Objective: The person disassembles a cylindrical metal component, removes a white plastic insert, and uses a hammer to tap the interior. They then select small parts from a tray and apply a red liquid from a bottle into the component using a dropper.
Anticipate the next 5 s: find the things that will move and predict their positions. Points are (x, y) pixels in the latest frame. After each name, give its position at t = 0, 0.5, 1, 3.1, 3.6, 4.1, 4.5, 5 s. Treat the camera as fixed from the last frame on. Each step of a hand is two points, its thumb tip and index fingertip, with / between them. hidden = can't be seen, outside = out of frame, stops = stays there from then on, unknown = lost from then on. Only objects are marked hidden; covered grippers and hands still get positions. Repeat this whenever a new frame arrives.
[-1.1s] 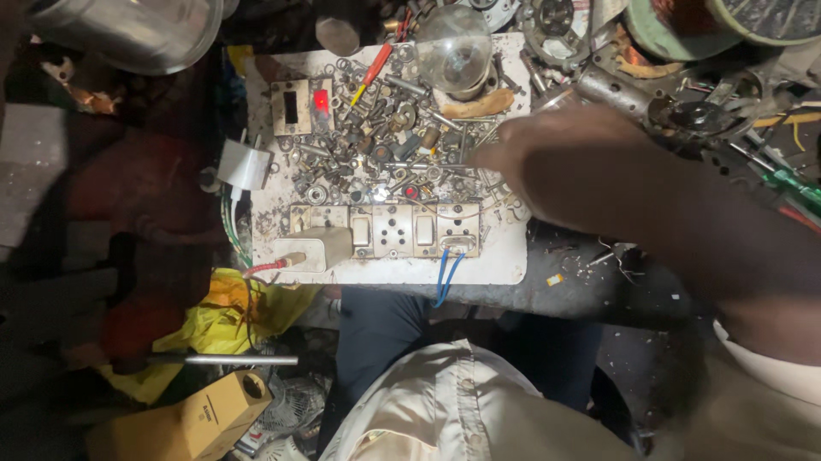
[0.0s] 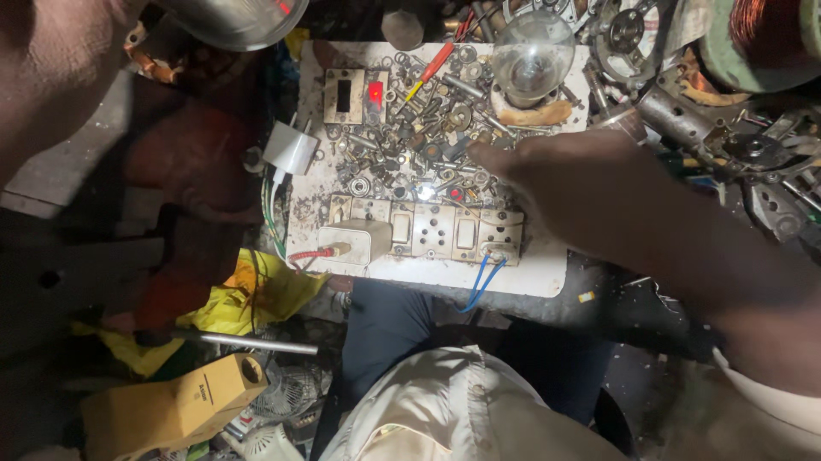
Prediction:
steel mixer jar with white handle: hidden hidden hidden hidden hidden (204, 44) (253, 37) (312, 23)
right hand: (515, 182)/(480, 149) (522, 205)/(466, 151) (517, 217)/(477, 158) (535, 219)/(530, 207) (469, 105)/(462, 102) (477, 109)/(485, 103) (413, 153)/(404, 137) (476, 145)/(490, 130)

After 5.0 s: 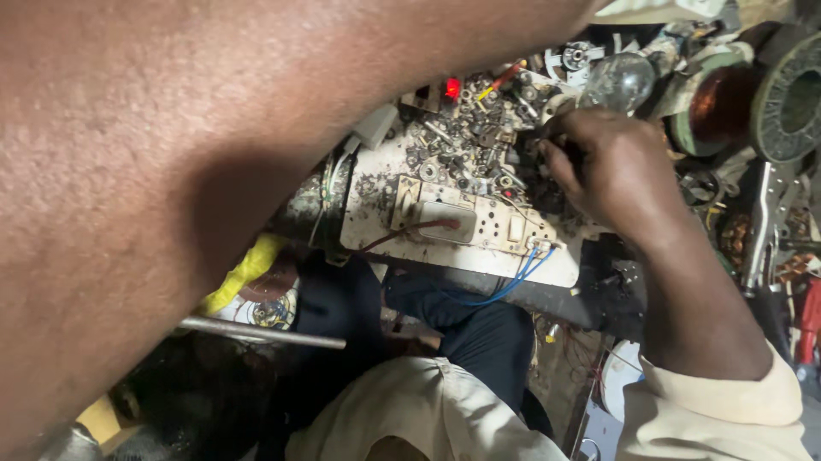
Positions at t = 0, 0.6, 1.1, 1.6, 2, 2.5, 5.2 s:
steel mixer jar with white handle: (657, 9) outside (615, 445) (514, 426) (455, 377) (531, 394) (718, 358)
right hand: (545, 150)/(558, 140) (620, 361)/(624, 326) (655, 391)/(660, 373) (647, 329)/(659, 319) (617, 312)/(657, 280) (589, 413)/(594, 397) (732, 376)/(748, 357)

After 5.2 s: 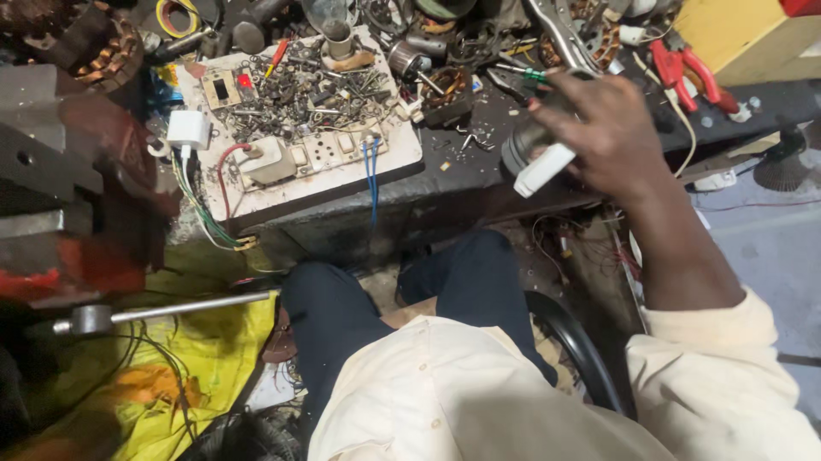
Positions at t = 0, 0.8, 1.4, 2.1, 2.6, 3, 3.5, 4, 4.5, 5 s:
steel mixer jar with white handle: (545, 134) (553, 106) (553, 106) (553, 106) (563, 104) (583, 202) (524, 246) (537, 240) (537, 224) (541, 220)
amber oil bottle with red nozzle: hidden (589, 242) (595, 201) (625, 212) (669, 238) (720, 266) (654, 290) (630, 245) (619, 213) (620, 210)
left hand: (130, 357)/(60, 338) (605, 267)/(605, 196) (613, 229)/(585, 166) (573, 183)/(560, 152) (562, 140)/(562, 130) (555, 200)/(547, 181) (484, 235)/(505, 232) (496, 227)/(507, 222) (499, 215)/(509, 211) (505, 210)/(514, 206)
right hand: (548, 136)/(540, 113) (575, 261)/(609, 209) (585, 220)/(631, 199) (607, 227)/(648, 204) (653, 250)/(686, 236) (699, 274)/(742, 259) (643, 307)/(669, 267) (631, 262)/(634, 232) (617, 240)/(625, 198) (625, 239)/(636, 208)

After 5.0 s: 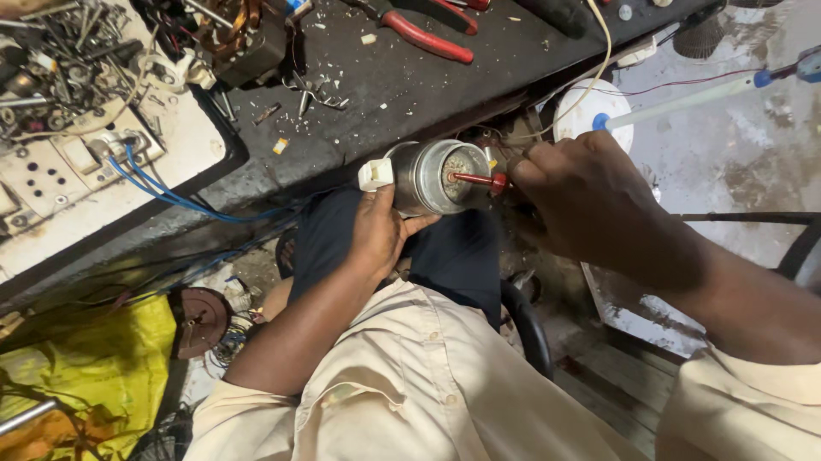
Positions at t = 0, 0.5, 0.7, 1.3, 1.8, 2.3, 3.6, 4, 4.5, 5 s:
amber oil bottle with red nozzle: (512, 186) (514, 186) (515, 185) (513, 186) (510, 188) (511, 194) (516, 201) (517, 202) (512, 208) (509, 211)
right hand: (521, 221)/(529, 186) (520, 220)/(532, 185) (525, 219)/(535, 184) (526, 230)/(531, 186) (521, 227)/(531, 188) (523, 230)/(530, 191) (530, 240)/(538, 205) (531, 239)/(543, 202) (529, 242)/(534, 205) (525, 241)/(529, 203)

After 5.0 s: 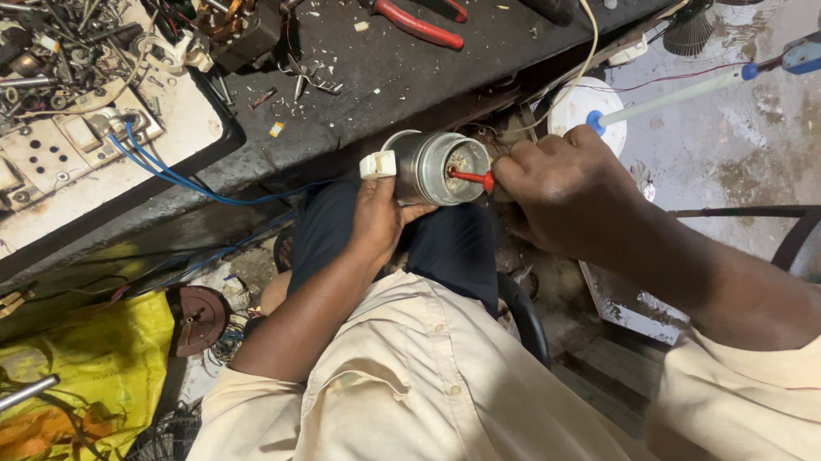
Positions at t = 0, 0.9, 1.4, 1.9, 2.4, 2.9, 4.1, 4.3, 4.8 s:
steel mixer jar with white handle: (435, 169) (451, 152) (479, 126) (468, 95) (468, 80) (386, 17) (471, 111) (486, 71) (427, 39)
amber oil bottle with red nozzle: (500, 187) (557, 178) (622, 183) (595, 167) (580, 150) (601, 131) (584, 125) (607, 110) (591, 101)
left hand: (386, 163)/(407, 157) (399, 147)/(415, 132) (420, 115)/(440, 102) (407, 87)/(422, 80) (416, 100)/(414, 77) (321, 19)/(326, 9) (462, 178)/(405, 69) (452, 142)/(437, 19) (419, 105)/outside
right hand: (516, 217)/(519, 177) (560, 222)/(578, 174) (616, 220)/(637, 174) (594, 212)/(619, 158) (588, 194)/(613, 145) (577, 151)/(613, 99) (567, 136)/(599, 102) (587, 122)/(625, 84) (573, 112)/(606, 68)

